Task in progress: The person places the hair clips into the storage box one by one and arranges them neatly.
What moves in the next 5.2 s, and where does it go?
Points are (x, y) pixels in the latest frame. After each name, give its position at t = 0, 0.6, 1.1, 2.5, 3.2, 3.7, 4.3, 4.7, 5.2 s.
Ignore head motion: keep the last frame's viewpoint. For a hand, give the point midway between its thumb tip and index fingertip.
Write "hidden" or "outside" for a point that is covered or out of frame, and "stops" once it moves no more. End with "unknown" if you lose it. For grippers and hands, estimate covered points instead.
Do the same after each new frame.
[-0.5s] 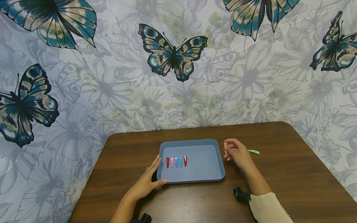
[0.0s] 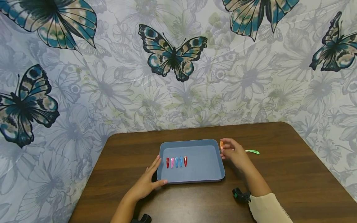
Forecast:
orange hair clip: (221, 146) (217, 148) (212, 150) (198, 156) (189, 164) (189, 163) (189, 163) (189, 163) (192, 160)
right hand: (216, 145) (212, 147) (207, 150) (193, 156) (190, 160) (187, 162) (185, 163) (185, 164) (188, 162)

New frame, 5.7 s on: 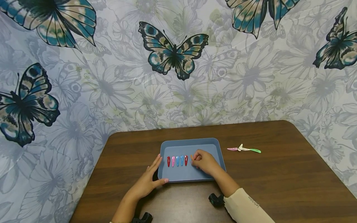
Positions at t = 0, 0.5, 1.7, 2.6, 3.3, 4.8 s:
right hand: (188, 161) (187, 161) (187, 158) (187, 159) (187, 159) (190, 149)

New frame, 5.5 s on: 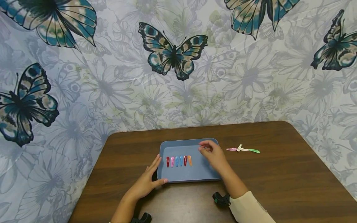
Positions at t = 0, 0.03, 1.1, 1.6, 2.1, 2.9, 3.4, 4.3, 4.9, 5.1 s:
right hand: (194, 147) (194, 147) (210, 142) (217, 142) (223, 144) (230, 148) (230, 149) (230, 152) (229, 149) (229, 147)

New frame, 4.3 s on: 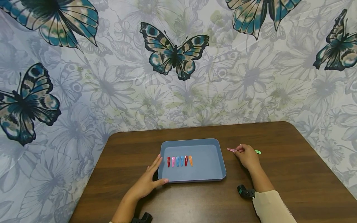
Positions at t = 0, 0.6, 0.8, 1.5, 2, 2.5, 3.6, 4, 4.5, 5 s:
light pink hair clip: (232, 150) (232, 149) (232, 147) (234, 147) (231, 146) (229, 146) (218, 147) (215, 147) (211, 150) (206, 153)
right hand: (231, 152) (230, 149) (230, 147) (229, 144) (225, 142) (223, 142) (213, 146) (210, 147) (206, 150) (201, 154)

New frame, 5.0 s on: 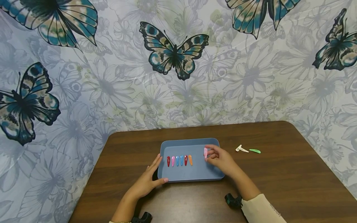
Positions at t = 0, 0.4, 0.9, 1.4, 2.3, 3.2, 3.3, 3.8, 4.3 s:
light pink hair clip: (206, 152) (204, 154) (201, 155) (199, 155) (195, 158) stops
right hand: (200, 153) (199, 154) (195, 156) (194, 156) (190, 159) stops

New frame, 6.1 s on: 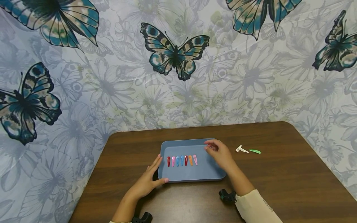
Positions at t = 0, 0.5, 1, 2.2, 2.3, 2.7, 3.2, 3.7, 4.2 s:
right hand: (200, 146) (208, 144) (218, 142) (235, 143) (236, 144) (237, 146) (236, 149) stops

